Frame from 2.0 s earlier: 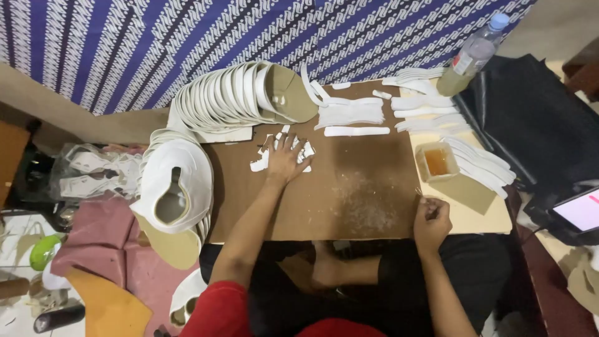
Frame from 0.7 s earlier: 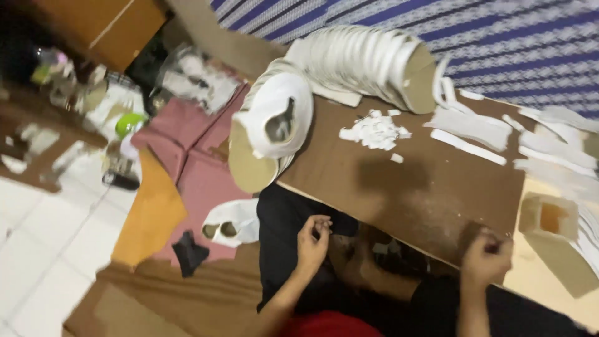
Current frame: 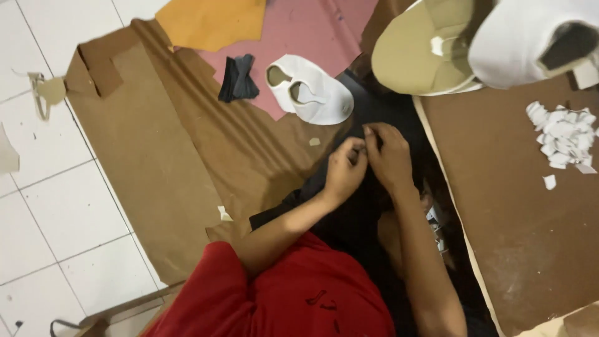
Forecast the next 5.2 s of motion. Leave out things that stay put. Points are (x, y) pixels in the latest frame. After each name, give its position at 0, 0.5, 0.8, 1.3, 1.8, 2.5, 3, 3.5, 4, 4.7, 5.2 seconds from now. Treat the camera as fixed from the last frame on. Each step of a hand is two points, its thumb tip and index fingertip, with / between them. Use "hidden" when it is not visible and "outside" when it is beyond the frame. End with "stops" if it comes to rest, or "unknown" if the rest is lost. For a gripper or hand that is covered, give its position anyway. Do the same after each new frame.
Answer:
white shoe upper: (321, 100) (321, 100) (321, 100) (327, 92) (310, 87) (545, 238) (543, 225) outside outside (593, 289) (587, 282)
white shoe upper: (288, 75) (288, 75) (288, 75) (290, 78) (276, 77) (589, 173) (564, 156) (524, 169) (535, 180) (591, 202) (561, 200)
left hand: (362, 151)/(366, 145) (312, 117)/(310, 113) (306, 99)/(287, 78) (301, 91)/(289, 89) (310, 92)/(299, 94) outside (564, 193)/(565, 176) (557, 189)/(535, 136) (563, 194)/(553, 139) outside (566, 220)/(566, 198)
right hand: (368, 128)/(366, 128) (314, 113)/(309, 109) (311, 124)/(307, 98) (311, 118)/(309, 90) (317, 116)/(313, 106) (534, 247)/outside (487, 216)/(592, 230) outside outside (592, 310)/outside outside

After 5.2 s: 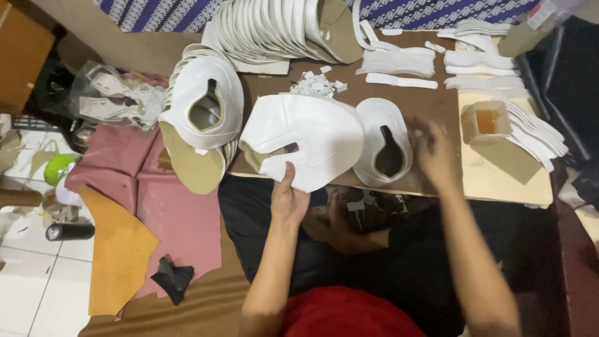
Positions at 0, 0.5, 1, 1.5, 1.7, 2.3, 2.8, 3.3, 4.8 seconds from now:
white shoe upper: (383, 142) (382, 143) (414, 126) stops
white shoe upper: (302, 140) (288, 144) (309, 150) (318, 166) (331, 157) (345, 114) (350, 114) stops
white shoe upper: (204, 103) (204, 103) (204, 103) (204, 103) (204, 103) (204, 103) (204, 103) (267, 101) (393, 170)
left hand: (289, 159)/(286, 146) (284, 156)/(281, 147) (317, 168)/(304, 154) (342, 195)/(327, 177) (296, 176)/(301, 157) (329, 110)/(337, 112) (252, 130)/(234, 125) (292, 159)/(250, 153) (374, 145)/(392, 145)
right hand: (417, 133)/(414, 116) (394, 165)/(410, 148) (422, 141)/(440, 138) (344, 164)/(362, 147) (368, 142)/(376, 123) (329, 155)/(372, 119) (332, 139)/(373, 107) (342, 164)/(331, 119) (383, 227)/(419, 204)

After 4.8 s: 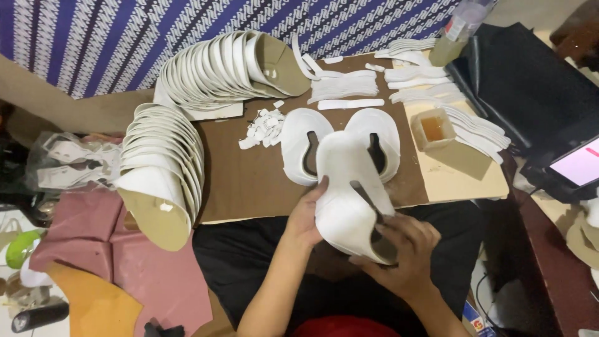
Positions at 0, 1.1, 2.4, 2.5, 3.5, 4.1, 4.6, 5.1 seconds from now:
white shoe upper: (354, 195) (372, 145) (393, 144) stops
square plastic glue container: (432, 129) (432, 129) (443, 127) (456, 132) (481, 163) (475, 165) stops
white padding strip: hidden hidden hidden hidden (522, 159) (515, 166) (510, 128) (479, 112)
left hand: (328, 176)/(346, 172) (315, 193)/(314, 187) (383, 197)/(367, 182) (402, 201)/(373, 172) (403, 185)/(376, 159) (396, 185)/(375, 163) (391, 186)/(376, 165) (393, 191)/(376, 167)
right hand: (350, 257)/(379, 228) (371, 180)/(373, 168) (433, 144)/(473, 123) (445, 151)/(500, 129) (473, 181)/(521, 165) (505, 187)/(506, 183) (516, 150)/(529, 152) (496, 122)/(497, 121)

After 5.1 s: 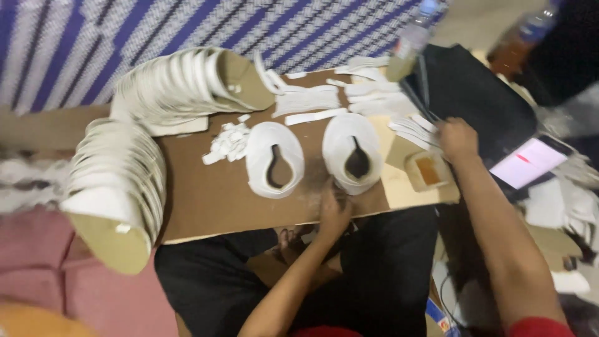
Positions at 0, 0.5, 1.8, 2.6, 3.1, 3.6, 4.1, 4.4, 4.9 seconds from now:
white shoe upper: hidden hidden (237, 236) (268, 235) (202, 254) (203, 204) stops
white shoe upper: (108, 227) (108, 227) (200, 270) (231, 269) outside outside (246, 248) (266, 221) (283, 208)
white padding strip: (424, 124) (340, 109) hidden hidden hidden hidden hidden hidden hidden
left hand: (350, 200)/(333, 178) (302, 227)/(306, 226) (242, 288)/(220, 257) (283, 282)/(267, 245) outside outside/(71, 336) (267, 319)/(273, 296) (211, 237)/(232, 210) (241, 214)/(252, 191)
right hand: (438, 133)/(439, 132) (339, 112)/(341, 105) (252, 237)/(247, 209) (297, 239)/(289, 222) (219, 283)/(214, 272) (216, 240)/(195, 237) (308, 205)/(263, 196) (297, 196)/(285, 195) (312, 178)/(297, 176)

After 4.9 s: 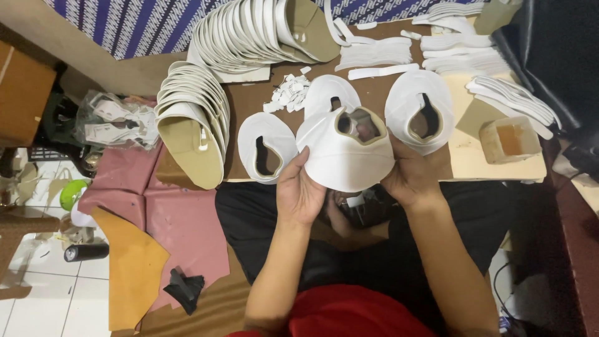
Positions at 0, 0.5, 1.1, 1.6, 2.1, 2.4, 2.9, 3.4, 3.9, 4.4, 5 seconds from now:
white shoe upper: (346, 150) (340, 128) (343, 131) (347, 201) (341, 192) (344, 136) (330, 110) (325, 109) (322, 102) stops
white shoe upper: (191, 145) (191, 145) (191, 145) (191, 145) (191, 145) (191, 145) (191, 145) (191, 145) (179, 148) (184, 171) (288, 176)
left hand: (305, 149)/(317, 130) (299, 131)/(314, 118) (304, 148)/(318, 133) (326, 217)/(338, 194) (320, 195)/(333, 182) (302, 135)/(311, 128) (304, 125)/(294, 122) (223, 126)/(197, 129) (203, 133)/(186, 126) (179, 190)/(172, 173) (228, 173)/(252, 144)
right hand: (383, 120)/(366, 118) (380, 108)/(362, 112) (376, 127)/(365, 99) (382, 228)/(395, 184) (334, 250)/(346, 245) (343, 185)/(335, 175) (333, 150)/(330, 140) (323, 139)/(327, 124) (293, 161)/(289, 152) (261, 165)/(259, 149) (322, 196)/(309, 129)

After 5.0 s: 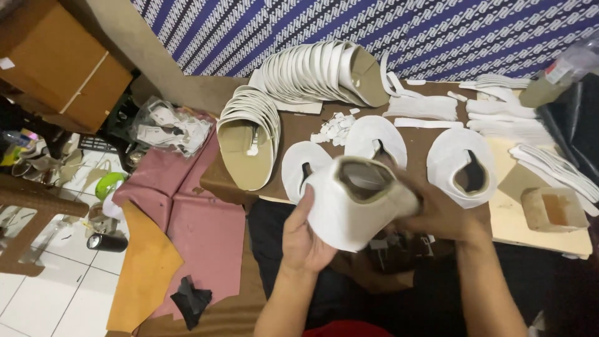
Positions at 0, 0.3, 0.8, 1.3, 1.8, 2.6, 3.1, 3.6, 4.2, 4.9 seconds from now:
white shoe upper: (358, 201) (359, 191) (370, 192) (380, 187) (383, 196) (397, 216) (389, 210) (425, 201) (441, 90) (406, 99)
left hand: (310, 187)/(336, 166) (354, 214)/(363, 177) (324, 179)/(367, 154) (332, 176)/(371, 161) (348, 205)/(359, 183) (367, 209)/(387, 202) (363, 206)/(383, 200) (373, 194)/(398, 187) (386, 203)/(399, 202) (271, 136)/(255, 137)
right hand: (384, 226)/(379, 162) (403, 186)/(376, 170) (410, 173)/(392, 166) (423, 180)/(406, 158) (421, 198)/(414, 178) (419, 285)/(441, 241) (402, 266)/(414, 254) (441, 240)/(456, 230) (432, 99)/(439, 99) (406, 114)/(419, 98)

